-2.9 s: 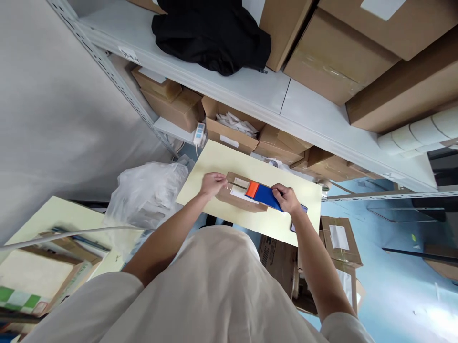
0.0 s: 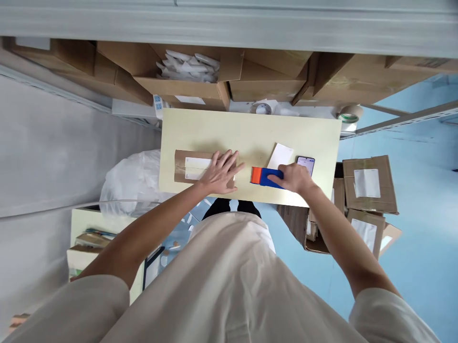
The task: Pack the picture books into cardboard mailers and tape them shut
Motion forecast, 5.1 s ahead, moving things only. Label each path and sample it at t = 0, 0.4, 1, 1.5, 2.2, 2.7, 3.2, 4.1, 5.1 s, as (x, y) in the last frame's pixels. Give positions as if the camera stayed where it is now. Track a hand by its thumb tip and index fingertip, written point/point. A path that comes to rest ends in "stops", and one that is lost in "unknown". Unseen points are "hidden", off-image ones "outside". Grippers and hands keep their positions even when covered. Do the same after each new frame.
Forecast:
small brown cardboard mailer: (205, 168) (206, 169) (206, 168) (205, 166) (198, 174) (200, 166) (200, 166) (204, 166) (216, 170)
blue and orange tape dispenser: (268, 177) (253, 175) (263, 183) (263, 186) (263, 186) (263, 186) (263, 186) (259, 185) (243, 204)
left hand: (237, 189)/(243, 166) (240, 188)/(245, 170) (191, 171)/(172, 157) (191, 179)/(185, 163) (178, 168)/(179, 164) (185, 166)/(184, 156) (183, 165)/(176, 146) (254, 164)/(254, 160) (232, 162)/(230, 160)
right hand: (268, 177)/(280, 177) (253, 177)/(262, 178) (260, 197)/(260, 181) (231, 184)/(236, 165) (221, 180)/(226, 168) (222, 173)/(228, 163) (225, 172)/(232, 163) (262, 195)/(262, 187) (252, 199)/(241, 204)

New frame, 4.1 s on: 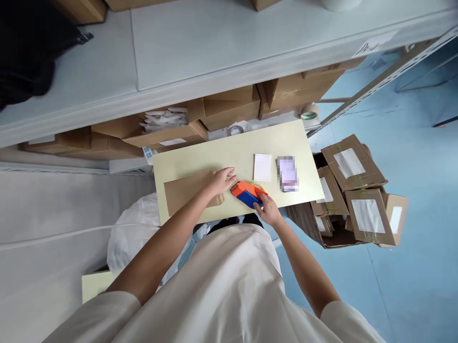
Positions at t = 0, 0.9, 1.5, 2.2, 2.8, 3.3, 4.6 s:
small brown cardboard mailer: (193, 193) (203, 194) (201, 197) (200, 196) (195, 176) (195, 183) (198, 184)
blue and orange tape dispenser: (249, 194) (241, 217) (230, 218) (224, 223) (229, 173) hidden (237, 183)
left hand: (237, 177)/(237, 174) (220, 182)/(218, 181) (218, 188)/(218, 184) (211, 203)/(214, 187) (209, 172)/(194, 147) (207, 178)/(189, 156) (208, 191)/(202, 166)
right hand: (254, 203)/(253, 196) (248, 210)/(240, 218) (237, 213)/(230, 222) (232, 213)/(223, 221) (235, 162)/(228, 171) unknown

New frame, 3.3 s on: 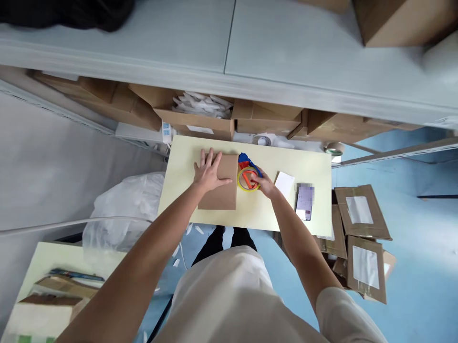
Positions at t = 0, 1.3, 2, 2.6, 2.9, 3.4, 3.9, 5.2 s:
blue and orange tape dispenser: hidden (257, 195) (252, 190) (251, 229) (249, 213) (252, 194) (231, 241) (307, 24)
left hand: (231, 180)/(221, 152) (227, 193)/(230, 166) (223, 189)/(214, 162) (227, 192)/(230, 161) (226, 186)/(213, 159) (239, 189)/(238, 164) (239, 190)/(238, 165) (200, 190)/(195, 176)

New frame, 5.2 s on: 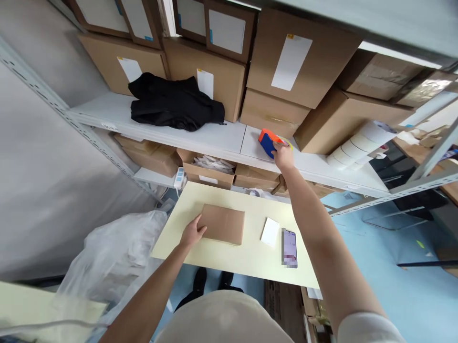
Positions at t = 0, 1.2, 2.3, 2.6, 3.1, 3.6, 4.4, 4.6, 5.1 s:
small brown cardboard mailer: (222, 224) (230, 234) stops
white adhesive label: (270, 232) (270, 232) (270, 232) (270, 232) (272, 230) (277, 228) (278, 225) (276, 228) (276, 223)
left hand: (204, 227)/(201, 215) (212, 228)/(211, 232) (253, 223)/(254, 214) (273, 227)/(274, 226) (270, 224)/(271, 225) (270, 231)/(272, 232) (273, 238)/(273, 215) (276, 228)/(277, 211) (279, 220)/(284, 216)
right hand: (273, 150)/(270, 144) (250, 234)/(249, 235) (268, 249)/(267, 238) (267, 244)/(266, 230) (274, 243)/(269, 244) (274, 232)/(274, 237) (281, 232)/(281, 234) (282, 231)/(280, 233) (275, 224)/(271, 227)

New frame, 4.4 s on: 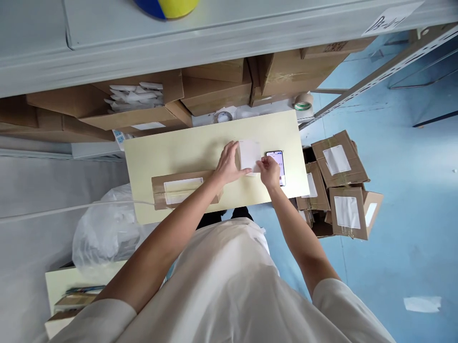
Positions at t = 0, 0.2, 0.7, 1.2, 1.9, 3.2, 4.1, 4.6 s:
white adhesive label: (250, 155) (246, 161) (239, 158) (227, 160) (224, 156) (144, 227) (159, 227) (161, 218)
left hand: (247, 171)/(240, 144) (245, 162)/(241, 139) (243, 154)/(250, 144) (241, 153)/(236, 158) (226, 136)/(225, 141) (123, 281)/(143, 260) (158, 256)/(171, 249) (163, 242)/(176, 237)
right hand: (258, 161)/(259, 162) (257, 161)/(256, 163) (242, 159)/(242, 160) (244, 161)/(243, 164) (243, 179)/(248, 153) (144, 266)/(143, 255) (165, 257)/(161, 251) (172, 243)/(167, 237)

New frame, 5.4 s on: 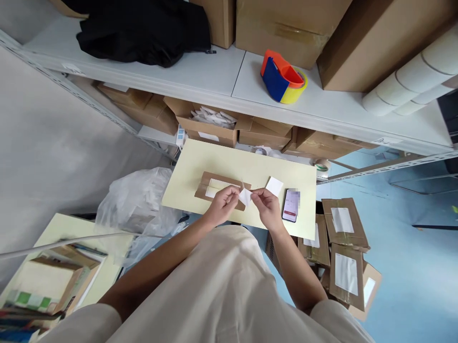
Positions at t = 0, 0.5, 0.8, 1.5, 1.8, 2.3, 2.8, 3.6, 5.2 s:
small brown cardboard mailer: (223, 190) (223, 190) (223, 190) (223, 190) (223, 190) (223, 190) (223, 190) (223, 190) (234, 194)
white adhesive label: (245, 195) (247, 179) (254, 181) (211, 183) (200, 192) (213, 197) (223, 192) (223, 191) (235, 195)
white label backing paper: hidden (217, 173) (207, 129) (209, 161) stops
left hand: (242, 195)/(238, 200) (201, 167)/(200, 169) (198, 124)/(199, 124) (204, 181)/(204, 173) (203, 204)/(201, 195) (195, 194)/(198, 191) (209, 185)/(212, 176) (217, 201)/(226, 188) (214, 187)/(215, 177)
right hand: (252, 194)/(250, 196) (265, 187)/(266, 189) (265, 194)/(265, 196) (220, 191)/(222, 194) (199, 201)/(199, 192) (231, 197)/(233, 198) (237, 194)/(237, 194) (225, 198)/(231, 186) (256, 203)/(265, 192)

